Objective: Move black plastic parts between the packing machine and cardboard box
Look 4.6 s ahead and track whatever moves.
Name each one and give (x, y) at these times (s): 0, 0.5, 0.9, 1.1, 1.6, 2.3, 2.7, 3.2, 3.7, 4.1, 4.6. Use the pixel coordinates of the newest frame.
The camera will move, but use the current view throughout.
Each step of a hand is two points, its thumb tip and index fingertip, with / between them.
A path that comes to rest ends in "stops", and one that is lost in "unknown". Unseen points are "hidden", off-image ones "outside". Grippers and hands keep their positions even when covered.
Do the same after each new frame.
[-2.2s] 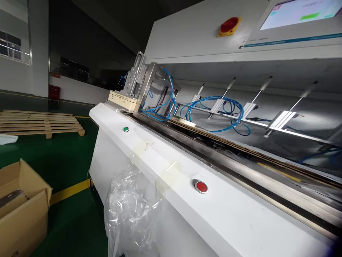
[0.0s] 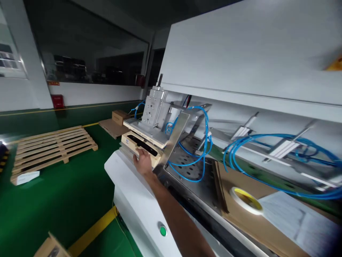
black plastic panel: (143, 146) (130, 160) (120, 172) (126, 231) outside outside outside outside outside outside outside

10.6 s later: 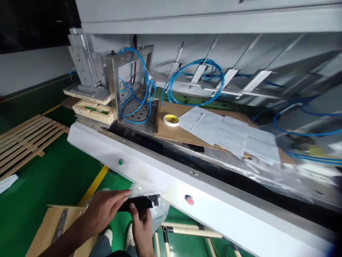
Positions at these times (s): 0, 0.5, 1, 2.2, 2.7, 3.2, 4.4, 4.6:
black plastic panel: (136, 203) (133, 192) (144, 181) (166, 189) (162, 180) (131, 152) (101, 105) (102, 106)
clear plastic wrap: (150, 201) (155, 150) (154, 145) (148, 143) stops
left hand: (122, 196)/(130, 191) (146, 139)/(146, 142) (144, 140)/(142, 138) (145, 154)/(146, 152) (144, 153)/(142, 148) (112, 157)/(118, 144) (96, 166)/(98, 161) (95, 163)/(98, 157)
right hand: (131, 203)/(132, 198) (140, 188)/(144, 181) (155, 178)/(154, 176) (174, 184)/(175, 179) (166, 176)/(169, 168) (135, 154)/(150, 144) (97, 101)/(104, 103) (98, 104)/(103, 101)

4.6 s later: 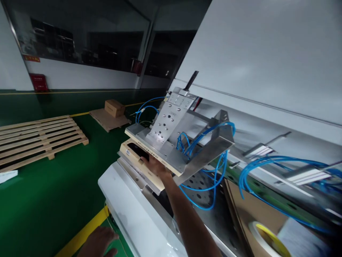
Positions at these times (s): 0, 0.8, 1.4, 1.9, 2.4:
black plastic panel: (143, 154) (145, 160) (136, 158) stops
left hand: (109, 245)/(117, 237) (134, 156)/(133, 149) outside outside outside
right hand: (142, 154)/(147, 150) (148, 182)/(154, 171) outside outside outside

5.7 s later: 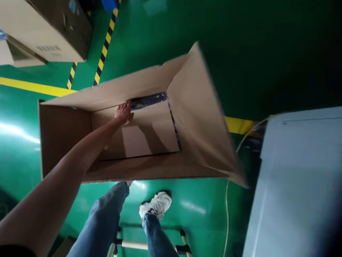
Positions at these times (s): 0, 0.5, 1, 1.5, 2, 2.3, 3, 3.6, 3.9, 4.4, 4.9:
black plastic panel in clear wrap: (145, 102) (132, 123) outside hidden hidden hidden hidden outside outside outside hidden
left hand: (131, 114)/(130, 103) (126, 136)/(121, 133) outside unknown

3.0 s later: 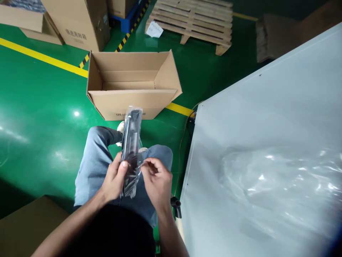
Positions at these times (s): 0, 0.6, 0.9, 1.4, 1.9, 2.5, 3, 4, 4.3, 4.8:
black plastic panel in clear wrap: (131, 151) (121, 144) (124, 147) (123, 144) (138, 166) (144, 181) (144, 187) (144, 176) (141, 171) (127, 142)
left hand: (126, 159)/(133, 156) (119, 150)/(119, 145) (124, 146)/(123, 144) (125, 148)/(124, 143) (138, 170)/(136, 162) (141, 182)/(138, 170) (138, 187)/(137, 172) (147, 179)/(144, 155) (144, 171)/(145, 167) (134, 152)/(123, 145)
right hand: (143, 160)/(141, 162) (139, 166)/(135, 167) (140, 168)/(136, 171) (150, 164)/(145, 165) (156, 151)/(154, 154) (171, 148)/(167, 148) (178, 152)/(174, 147) (171, 153)/(163, 149) (186, 150)/(172, 148) (134, 168)/(133, 165)

